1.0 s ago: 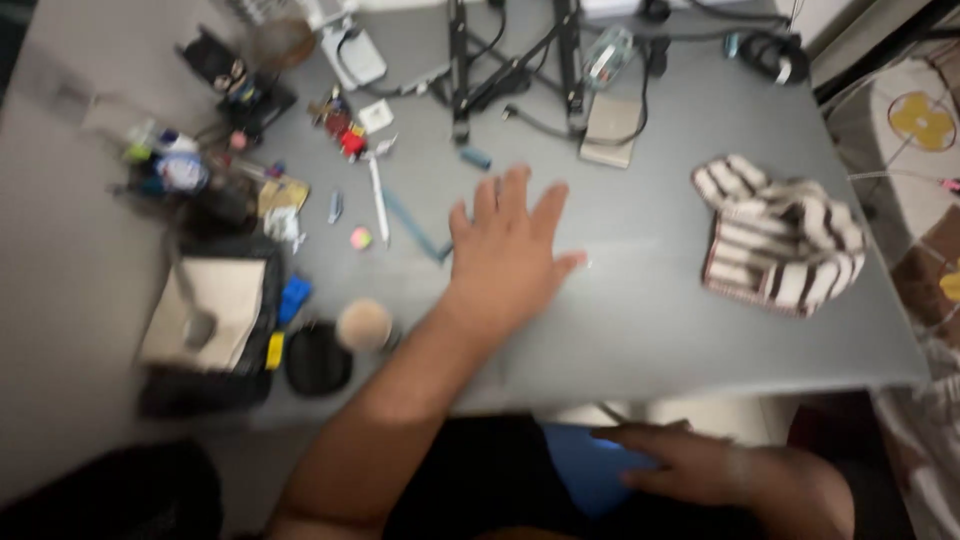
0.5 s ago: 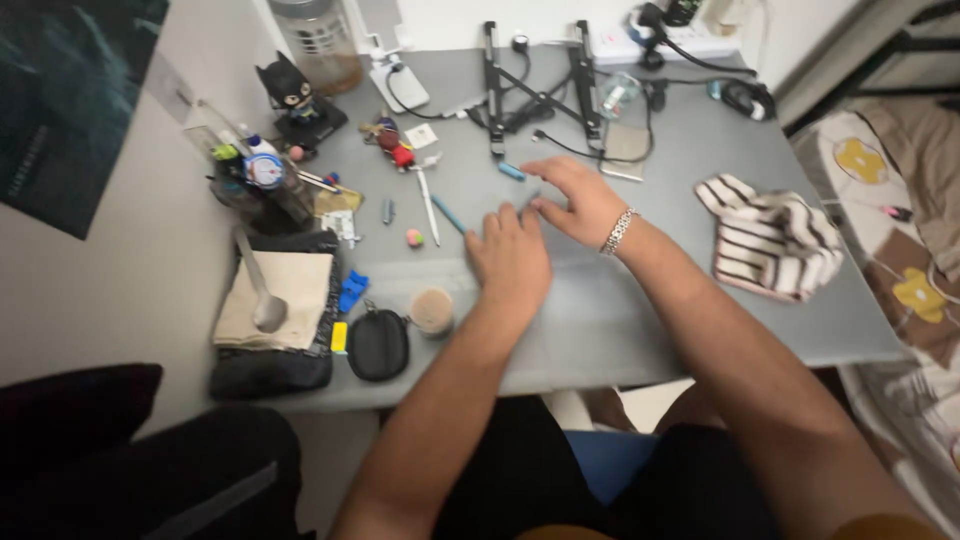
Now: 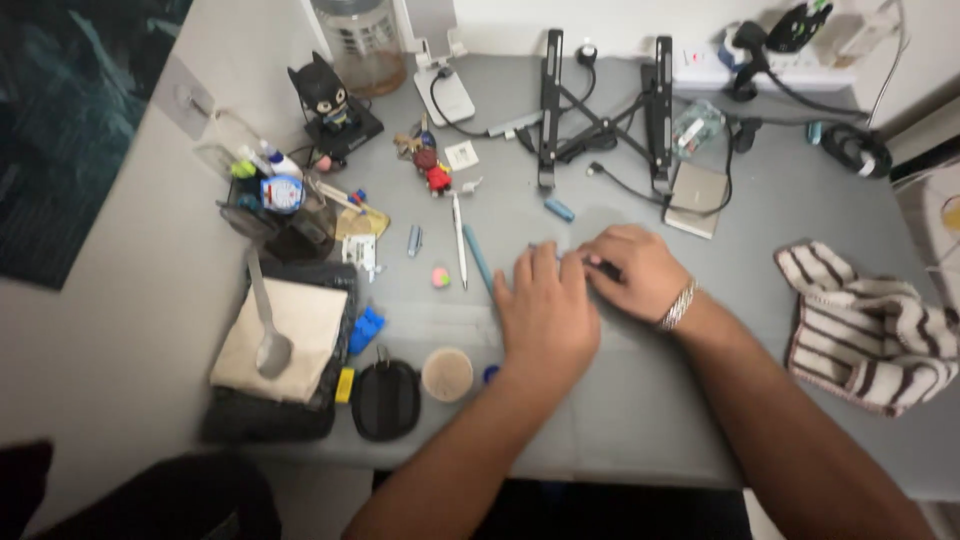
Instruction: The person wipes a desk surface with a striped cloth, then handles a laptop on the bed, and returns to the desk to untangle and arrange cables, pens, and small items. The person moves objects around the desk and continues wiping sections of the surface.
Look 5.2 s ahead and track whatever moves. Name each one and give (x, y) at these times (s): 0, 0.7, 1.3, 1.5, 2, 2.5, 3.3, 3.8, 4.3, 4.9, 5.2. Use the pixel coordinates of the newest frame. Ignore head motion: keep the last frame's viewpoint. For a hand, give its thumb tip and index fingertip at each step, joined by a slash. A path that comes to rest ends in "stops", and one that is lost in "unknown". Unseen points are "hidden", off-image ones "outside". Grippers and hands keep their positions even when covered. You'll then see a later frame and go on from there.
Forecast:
striped cloth: (867, 330) (867, 330) (867, 330) (867, 330) (841, 333) (689, 233) (500, 237) (780, 295) (687, 275) outside (768, 321)
blue-grey pen: (571, 272) (571, 272) (571, 272) (571, 272) (584, 265) (474, 167) hidden hidden (439, 243) stops
left hand: (583, 299)/(573, 260) (553, 339)/(550, 308) (543, 332)/(540, 296) (535, 324)/(531, 290) (540, 254)/(557, 241) (431, 208)/(434, 184) (467, 248)/(478, 235) (496, 268)/(509, 255) (641, 386)/(613, 333) (671, 383)/(636, 310) (687, 444)/(651, 371)
right hand: (581, 267)/(586, 261) (541, 185)/(538, 173) (529, 185)/(529, 184) (538, 210)/(539, 212) (852, 371)/(856, 295) (697, 238)/(708, 204) (517, 251)/(517, 232) (768, 279)/(762, 253) (691, 287)/(678, 264) outside (775, 301)/(752, 266)

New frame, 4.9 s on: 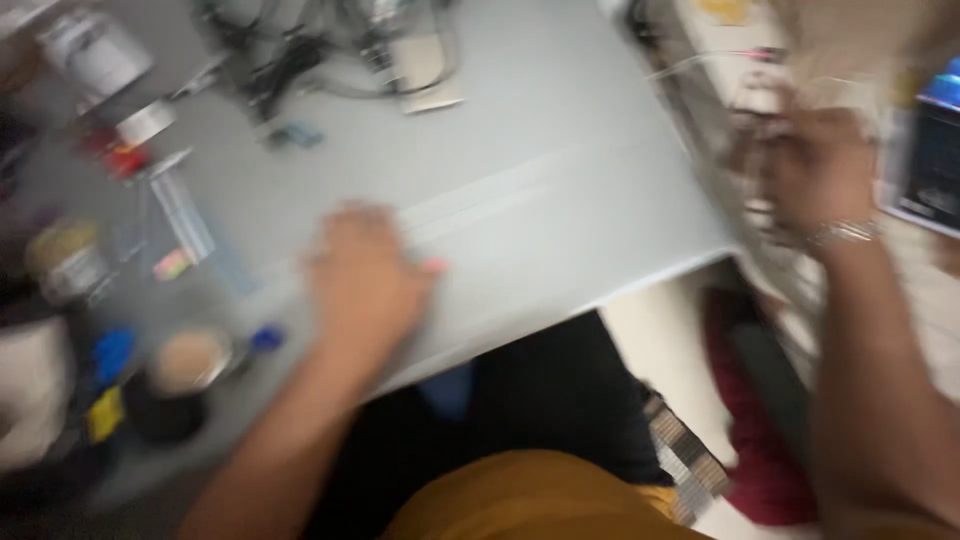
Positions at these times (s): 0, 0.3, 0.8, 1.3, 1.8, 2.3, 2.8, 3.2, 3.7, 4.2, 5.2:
striped cloth: (762, 150) (494, 193) (261, 344) (222, 478) outside outside (214, 340) (262, 305) (516, 190) (513, 190) (502, 222)
flat silver case: (427, 72) (427, 72) (427, 72) (427, 72) (427, 72) (427, 72) (427, 72) (427, 72) (427, 72) (439, 83) (393, 226)
left hand: (451, 273)/(395, 218) (473, 322)/(420, 271) (291, 380)/(273, 355) (194, 420)/(196, 383) outside outside/(172, 538) (208, 474)/(155, 463) (324, 294)/(318, 279) (369, 258)/(358, 246) (475, 116)/(423, 82) (410, 254)/(361, 227)
right hand: (786, 151)/(757, 127) (527, 157)/(500, 131) (326, 288)/(290, 280) (299, 418)/(290, 398) outside outside (351, 246)/(330, 227) (334, 256)/(309, 244) (549, 176)/(519, 143) (506, 194)/(480, 169) (514, 185)/(490, 166)

